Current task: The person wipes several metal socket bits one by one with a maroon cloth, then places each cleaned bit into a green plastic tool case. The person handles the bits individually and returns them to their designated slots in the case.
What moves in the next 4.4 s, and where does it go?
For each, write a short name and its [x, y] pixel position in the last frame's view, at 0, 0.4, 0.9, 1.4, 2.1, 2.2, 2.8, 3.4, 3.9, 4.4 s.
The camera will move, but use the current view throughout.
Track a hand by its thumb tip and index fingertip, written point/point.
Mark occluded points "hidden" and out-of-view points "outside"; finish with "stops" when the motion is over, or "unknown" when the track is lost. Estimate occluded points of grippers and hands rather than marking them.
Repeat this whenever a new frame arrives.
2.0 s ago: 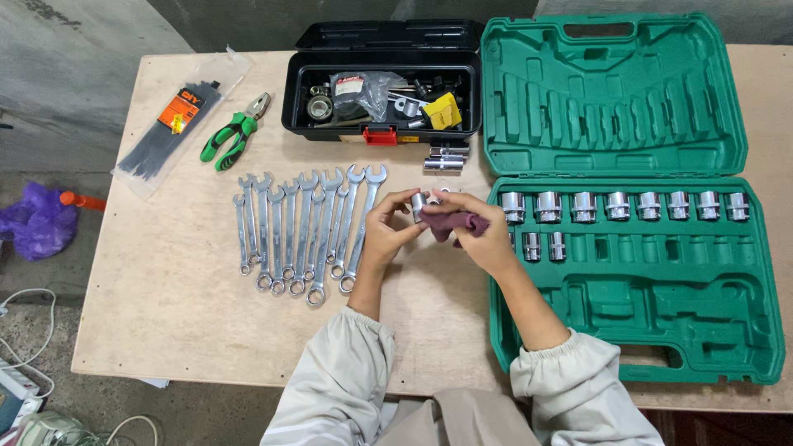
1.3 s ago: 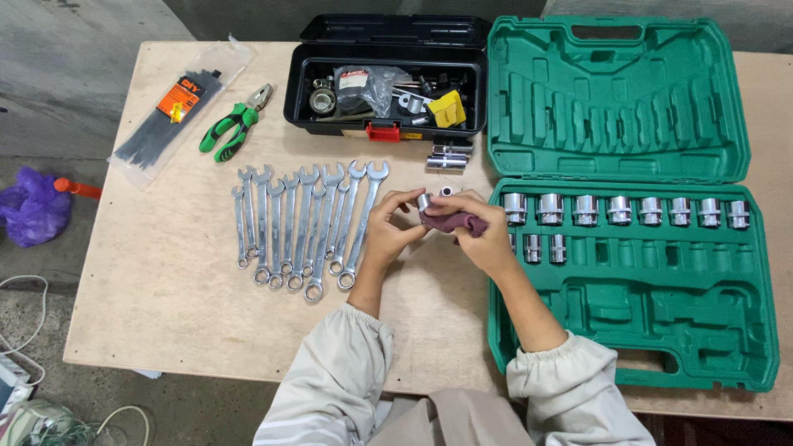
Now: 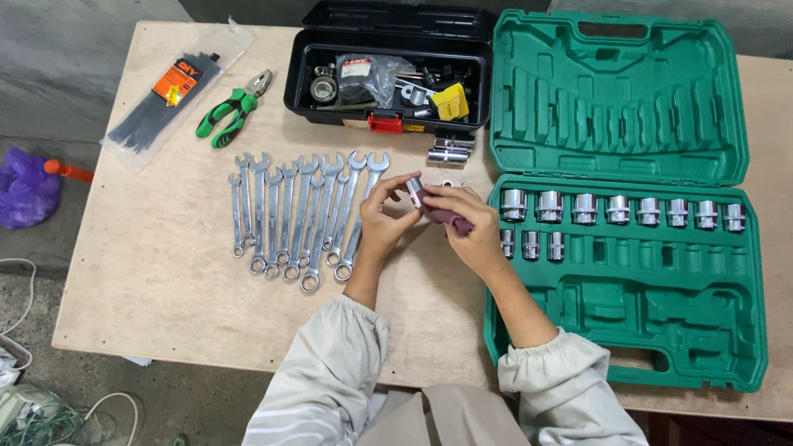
left hand: [419, 209]/[410, 177] [424, 210]/[412, 178] [432, 217]/[420, 182] [430, 219]/[420, 187] [426, 216]/[415, 183] [430, 219]/[417, 186] [437, 222]/[426, 187] [429, 221]/[414, 190] [430, 221]/[422, 187] [427, 221]/[414, 186]
right hand: [447, 219]/[426, 195] [437, 219]/[422, 187] [450, 208]/[438, 197] [452, 210]/[438, 192] [452, 219]/[434, 208] [453, 215]/[436, 201] [453, 208]/[441, 195] [456, 220]/[436, 208] stops

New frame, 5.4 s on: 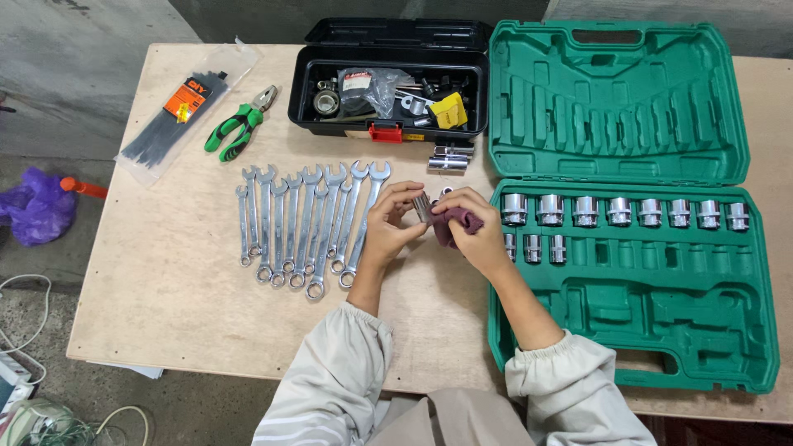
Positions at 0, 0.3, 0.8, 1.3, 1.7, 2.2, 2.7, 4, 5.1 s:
chrome socket bit: [423, 209] [431, 213] [427, 203] [423, 199] [418, 191] [416, 198] [426, 206] [426, 212] [433, 218]
maroon cloth: [456, 224] [459, 217] [456, 210] [450, 208] [449, 211] [451, 219] [466, 215] [465, 220] [475, 226]
left hand: [429, 224]/[421, 191] [432, 228]/[427, 194] [435, 222]/[421, 189] [423, 215]/[423, 184] [400, 195]/[412, 177] [407, 199]/[424, 192] [426, 217]/[428, 195] [424, 220]/[431, 202] [433, 225]/[438, 206]
right hand: [454, 222]/[438, 211] [459, 214]/[445, 203] [450, 208]/[442, 186] [444, 204]/[440, 178] [437, 211]/[438, 189] [441, 216]/[434, 198] [448, 208]/[448, 196] [446, 215]/[448, 207] [466, 226]/[462, 214]

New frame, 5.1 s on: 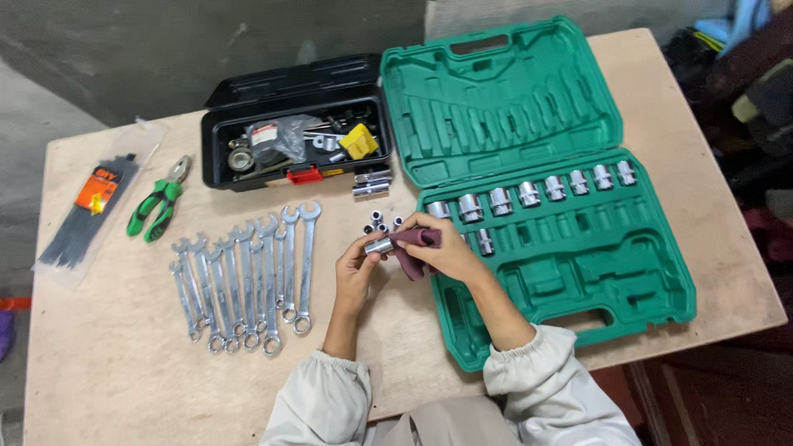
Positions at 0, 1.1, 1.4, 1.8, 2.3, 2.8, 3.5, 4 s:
chrome socket bit: [378, 247] [442, 230] [444, 232] [438, 230] [426, 225] [420, 230] [423, 224] [431, 224]
maroon cloth: [415, 247] [477, 224] [478, 222] [483, 217] [472, 223] [465, 230] [465, 231] [469, 224]
left hand: [380, 253]/[380, 234] [441, 248]/[438, 222] [445, 247]/[441, 221] [440, 248]/[430, 224] [426, 234]/[418, 205] [422, 233]/[413, 215] [419, 231]/[418, 221] [430, 236]/[422, 215]
right hand: [407, 249]/[400, 238] [469, 229]/[459, 216] [465, 223]/[457, 216] [468, 215]/[467, 206] [456, 228]/[465, 215] [448, 229]/[448, 219] [451, 231]/[447, 220] [455, 228]/[451, 215]

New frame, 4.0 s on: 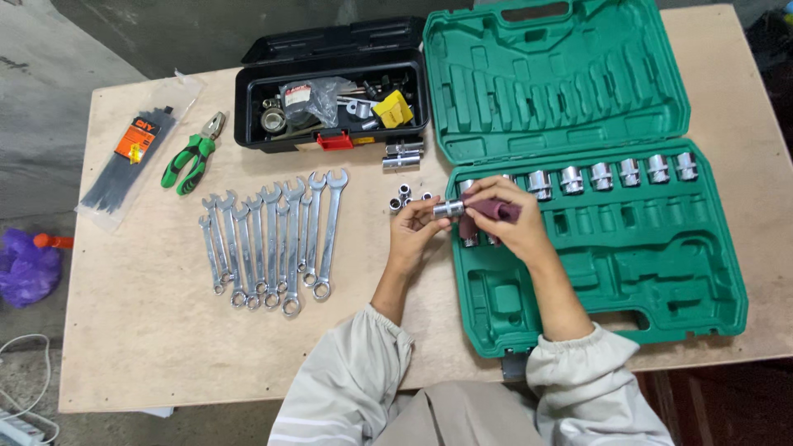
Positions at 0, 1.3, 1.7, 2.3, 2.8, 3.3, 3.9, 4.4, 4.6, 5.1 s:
chrome socket bit: [449, 209] [441, 213] [375, 212] [378, 215] [376, 217] [375, 217] [374, 213] [388, 223] stops
maroon cloth: [488, 214] [480, 225] [410, 225] [416, 231] [410, 238] [404, 240] [403, 223] [412, 234] [415, 226] [411, 227]
left hand: [445, 222]/[440, 199] [436, 223]/[432, 202] [372, 220]/[365, 202] [372, 223]/[364, 204] [371, 221]/[372, 214] [370, 221]/[373, 216] [369, 219]/[372, 210] [384, 231]/[385, 221] stops
right hand: [473, 217]/[470, 202] [464, 226]/[462, 214] [393, 222]/[393, 211] [399, 225]/[401, 216] [393, 236]/[396, 228] [388, 235]/[387, 225] [396, 227]/[390, 201] [394, 236]/[392, 210] stops

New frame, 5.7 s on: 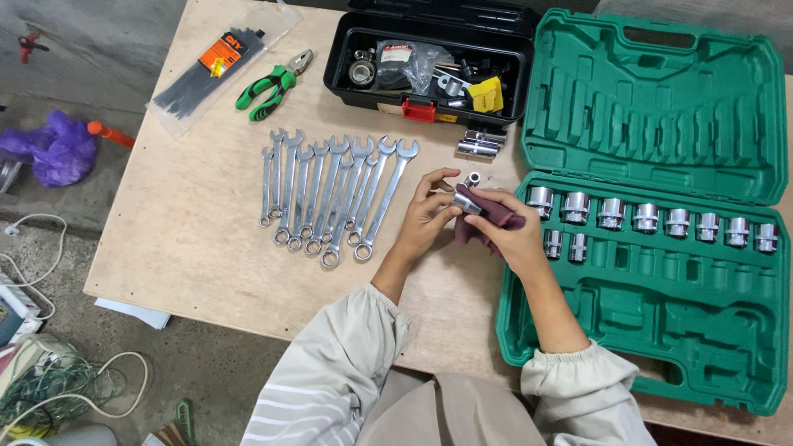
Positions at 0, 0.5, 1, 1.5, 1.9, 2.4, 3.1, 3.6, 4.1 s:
right hand: [469, 222]/[473, 197] [470, 216]/[475, 191] [471, 215]/[479, 198] [468, 218]/[478, 197] [466, 216]/[465, 195] [461, 215]/[461, 195] [460, 217]/[467, 192] [463, 222]/[466, 197] [469, 206]/[482, 192]

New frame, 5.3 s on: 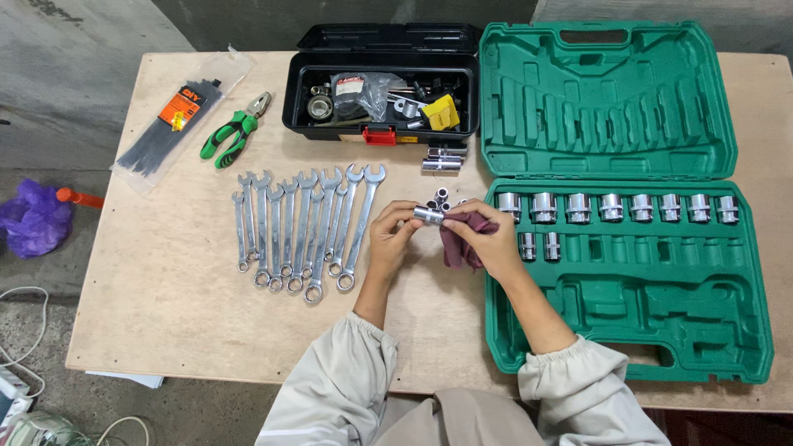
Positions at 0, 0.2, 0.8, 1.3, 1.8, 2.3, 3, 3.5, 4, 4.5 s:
maroon cloth: [466, 237] [453, 227] [462, 235] [452, 245] [469, 240] [448, 234] [451, 235] [464, 248] [459, 236] [450, 245]
left hand: [423, 222]/[423, 215] [415, 214]/[416, 211] [421, 220]/[421, 216] [418, 215]/[418, 221] [423, 229]/[422, 226] [410, 211]/[409, 221] [414, 212]/[418, 217] [423, 220]/[425, 220] stops
right hand: [447, 224]/[447, 214] [438, 233]/[442, 206] [446, 225]/[445, 214] [443, 242]/[440, 233] [454, 220]/[453, 215] [445, 238]/[437, 218] [443, 233]/[439, 217] [450, 233]/[449, 224] [451, 231]/[445, 217] [442, 231]/[448, 216]

